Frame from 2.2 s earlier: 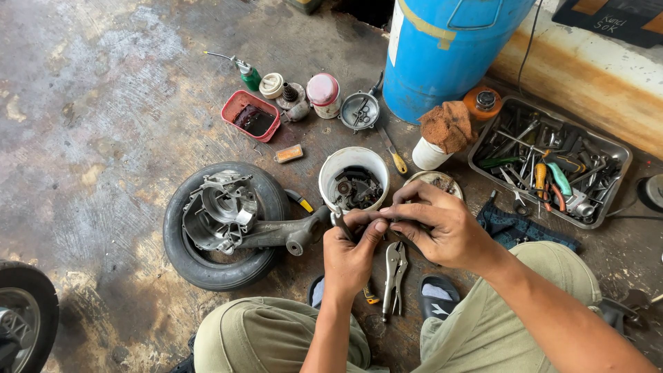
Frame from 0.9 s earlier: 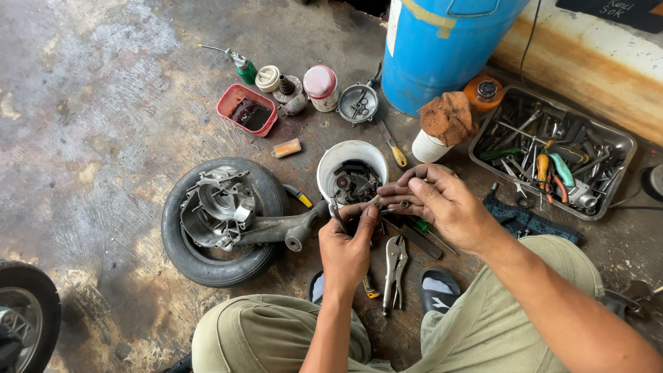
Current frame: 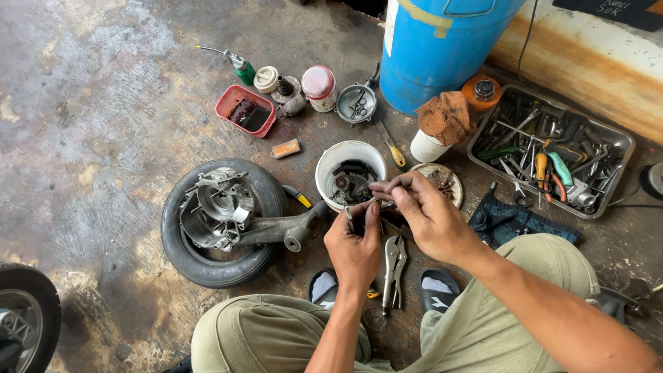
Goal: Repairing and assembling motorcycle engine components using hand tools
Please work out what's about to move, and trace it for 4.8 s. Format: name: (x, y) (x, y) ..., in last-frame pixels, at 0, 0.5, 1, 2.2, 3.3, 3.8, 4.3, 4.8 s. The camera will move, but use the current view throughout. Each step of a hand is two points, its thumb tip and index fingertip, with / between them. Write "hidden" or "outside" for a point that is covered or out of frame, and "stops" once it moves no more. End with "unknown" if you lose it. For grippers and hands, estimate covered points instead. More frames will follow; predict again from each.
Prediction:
small silver wrench: (349, 219) (336, 215) (336, 217) (335, 216) (336, 219) (338, 218) (336, 220) (332, 221)
right hand: (399, 190)/(387, 190) (388, 201)/(387, 194) (383, 203)/(384, 196) (397, 202)/(397, 190) (395, 196)/(398, 187) (390, 198)/(393, 188) (390, 195)/(393, 186) (383, 209)/(381, 200)

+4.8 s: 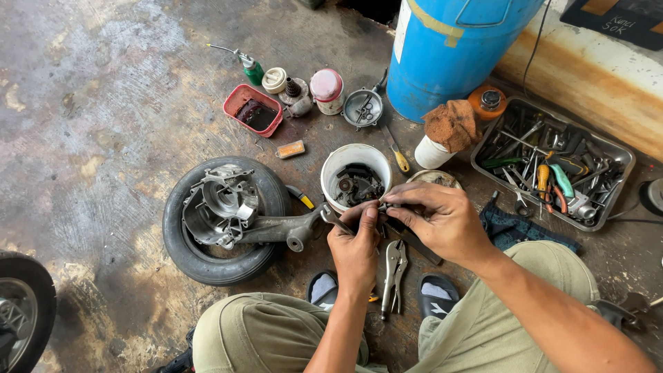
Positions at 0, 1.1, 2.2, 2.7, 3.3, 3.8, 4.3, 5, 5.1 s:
small silver wrench: (338, 222) (338, 225) (346, 226) (345, 228) (342, 229) (343, 228) (362, 217) (372, 247) (374, 243)
metal bolt with nut: (383, 207) (390, 202) (392, 212) (389, 213) (389, 211) (388, 210) (405, 187) (428, 193) (427, 190)
left hand: (372, 207)/(374, 203) (380, 214)/(374, 201) (386, 221)/(383, 211) (386, 219)/(383, 211) (385, 219)/(383, 211) (383, 219)/(381, 210) (372, 203)/(362, 185) (362, 263)/(362, 263) (365, 258)/(365, 259)
right hand: (391, 211)/(389, 202) (411, 204)/(399, 189) (413, 205)/(404, 213) (410, 205)/(400, 217) (410, 199)/(411, 225) (407, 209)/(401, 219) (417, 189)/(414, 190) (446, 186)/(443, 193) (445, 186)/(443, 189)

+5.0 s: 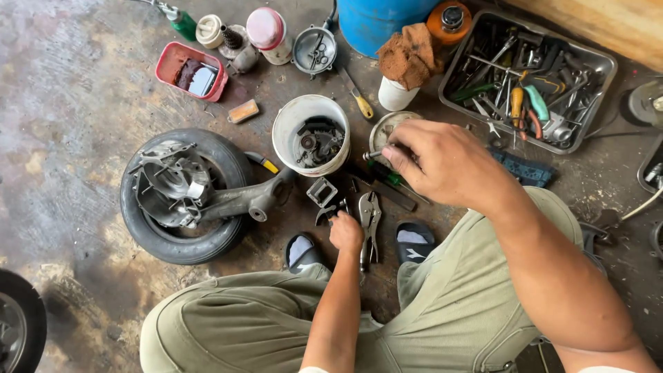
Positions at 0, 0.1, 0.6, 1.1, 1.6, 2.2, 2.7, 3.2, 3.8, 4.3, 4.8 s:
silver locking pliers: (370, 223) (370, 223) (367, 215) (354, 173) (322, 230) (333, 205) (327, 211) (323, 211) (316, 214) (277, 180) (280, 184)
small silver wrench: (344, 208) (344, 205) (358, 226) stops
metal bolt with nut: (375, 154) (375, 151) (377, 141) (404, 83) (354, 130) (346, 131) (347, 139) (341, 139) (332, 136) (283, 106) (285, 115)
left hand: (345, 220)/(345, 220) (346, 215)/(346, 215) (371, 221)/(358, 219) (370, 165)/(349, 153) (372, 206)/(343, 173) (366, 214)/(369, 199) (359, 214)/(362, 178) (360, 210)/(359, 186) (357, 194)/(351, 182) (332, 158)/(325, 165) (331, 163)/(325, 175)
right hand: (392, 144)/(393, 151) (391, 144)/(394, 146) (393, 134)/(394, 135) (425, 90)/(416, 93) (368, 138)/(362, 131) (357, 143)/(359, 133) (352, 155)/(355, 145) (346, 150)/(347, 145) (351, 143)/(339, 132) (346, 238)/(339, 192) (344, 235)/(352, 204)

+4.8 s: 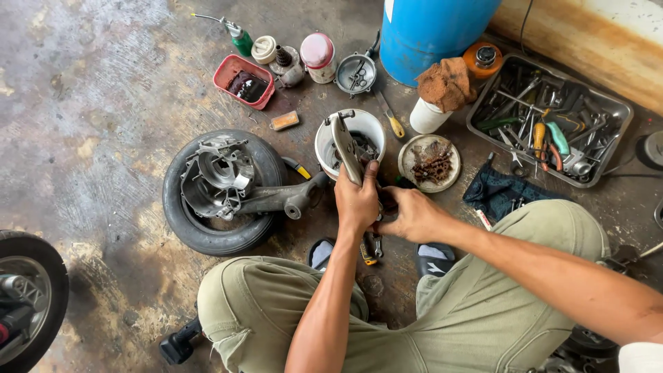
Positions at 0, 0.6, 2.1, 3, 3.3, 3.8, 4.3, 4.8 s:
silver locking pliers: (348, 157) (344, 152) (332, 161) (348, 179) (347, 179) (350, 178) (356, 179) (329, 169)
small silver wrench: (378, 243) (378, 243) (422, 102) (397, 157) (396, 158) (397, 156) (379, 148) (345, 158)
metal bolt with nut: (340, 116) (342, 113) (347, 129) (369, 152) (368, 151) (369, 151) (364, 146) (320, 139)
left hand: (374, 160)/(366, 173) (357, 159)/(351, 160) (352, 171)/(342, 155) (357, 192)/(348, 176) (356, 191)/(346, 179) (359, 192)/(359, 185) (368, 195)/(364, 156) (344, 183)/(319, 153)
right hand: (377, 229)/(384, 205) (386, 227)/(395, 226) (422, 110)/(414, 105) (397, 168)/(387, 154) (396, 169)/(386, 157) (399, 168)/(389, 154) (383, 156)/(382, 140) (357, 179)/(343, 143)

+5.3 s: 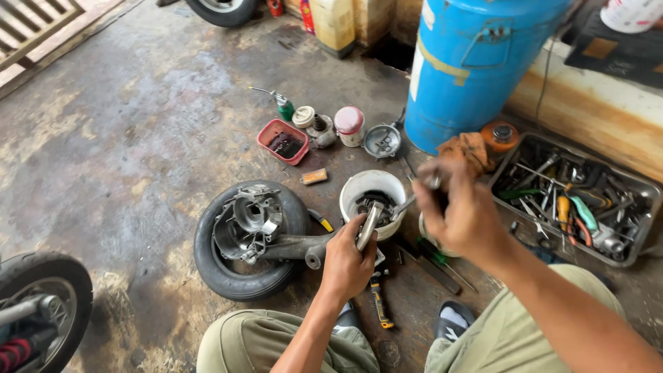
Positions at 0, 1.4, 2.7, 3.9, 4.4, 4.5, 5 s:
silver locking pliers: (367, 230) (393, 239) (376, 221) (380, 224) (379, 222) (372, 218) (364, 217)
small silver wrench: (412, 198) (429, 205) (409, 206) (425, 204) (416, 203) (405, 203) (413, 203)
metal bolt with nut: (381, 208) (409, 220) (386, 201) (396, 203) (391, 199) (382, 193) (372, 193)
left hand: (375, 236)/(369, 215) (403, 247)/(404, 230) (377, 239)/(371, 209) (382, 239)/(380, 211) (387, 235)/(388, 211) (381, 229)/(380, 206) (368, 231)/(363, 208)
right hand: (411, 188)/(423, 166) (440, 142)/(434, 154) (424, 194)/(416, 178) (433, 190)/(436, 178) (421, 180)/(419, 216) (414, 195)/(414, 229) (412, 208)/(424, 193)

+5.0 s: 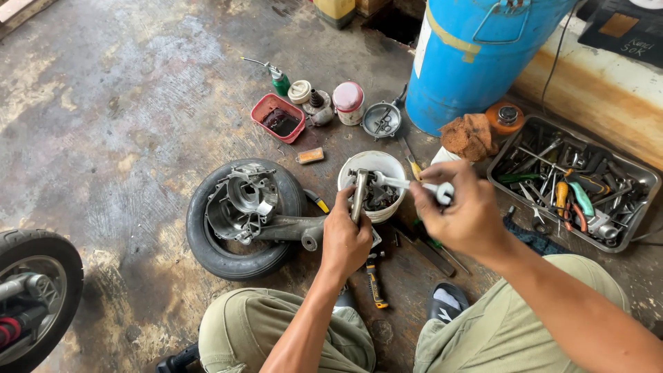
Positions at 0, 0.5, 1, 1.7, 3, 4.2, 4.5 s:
silver locking pliers: (358, 199) (367, 205) (377, 210) stops
small silver wrench: (410, 185) (457, 162) hidden hidden (428, 196) (429, 199) (427, 203)
metal bolt with nut: (367, 174) (379, 181) (392, 187) stops
left hand: (362, 214)/(357, 190) (371, 218)/(367, 191) (381, 223)/(380, 194) stops
right hand: (409, 190)/(423, 175) (445, 158)/(436, 153) (400, 194)/(397, 184) (398, 195)/(395, 187) (403, 189)/(401, 197) (399, 198)/(398, 188) (398, 196)/(403, 189)

